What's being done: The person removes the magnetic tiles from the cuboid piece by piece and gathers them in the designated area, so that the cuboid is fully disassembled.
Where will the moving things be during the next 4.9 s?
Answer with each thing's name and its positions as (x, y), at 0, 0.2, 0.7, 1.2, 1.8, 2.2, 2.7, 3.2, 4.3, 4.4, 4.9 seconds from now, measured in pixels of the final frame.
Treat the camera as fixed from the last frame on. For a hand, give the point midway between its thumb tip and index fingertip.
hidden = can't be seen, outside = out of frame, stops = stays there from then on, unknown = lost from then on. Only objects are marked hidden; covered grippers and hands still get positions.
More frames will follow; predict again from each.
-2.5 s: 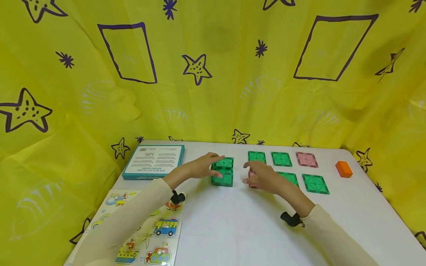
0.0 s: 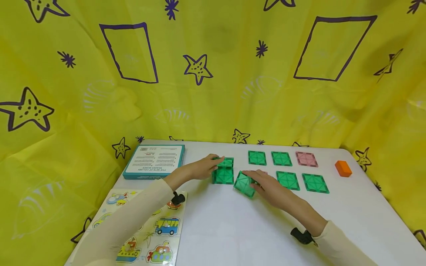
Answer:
green square magnetic tile: (246, 185) (257, 183) (311, 191) (331, 208) (330, 212) stops
right hand: (250, 180) (263, 178) (319, 186) (341, 204) unknown

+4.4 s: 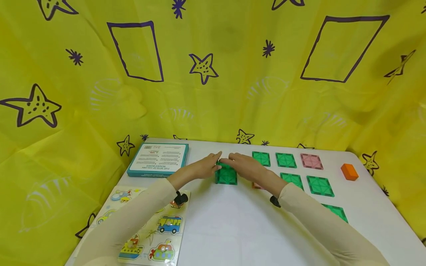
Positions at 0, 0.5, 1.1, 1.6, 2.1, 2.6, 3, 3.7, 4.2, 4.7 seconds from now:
green square magnetic tile: (227, 166) (227, 163) (230, 158) (232, 157) (253, 157) (290, 181) (303, 204) (301, 212) stops
right hand: (231, 164) (231, 161) (233, 155) (235, 153) (260, 150) (298, 174) (310, 194) (311, 207) (309, 209) (292, 195)

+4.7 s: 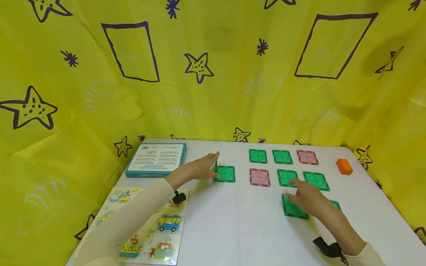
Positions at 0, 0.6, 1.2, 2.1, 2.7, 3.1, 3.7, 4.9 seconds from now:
green square magnetic tile: (225, 174) (225, 174) (225, 174) (225, 173) (236, 170) (252, 174) (264, 196) (263, 202)
right hand: (289, 191) (236, 172) (230, 173) (229, 175) (239, 170) (256, 175) (268, 197) (269, 210)

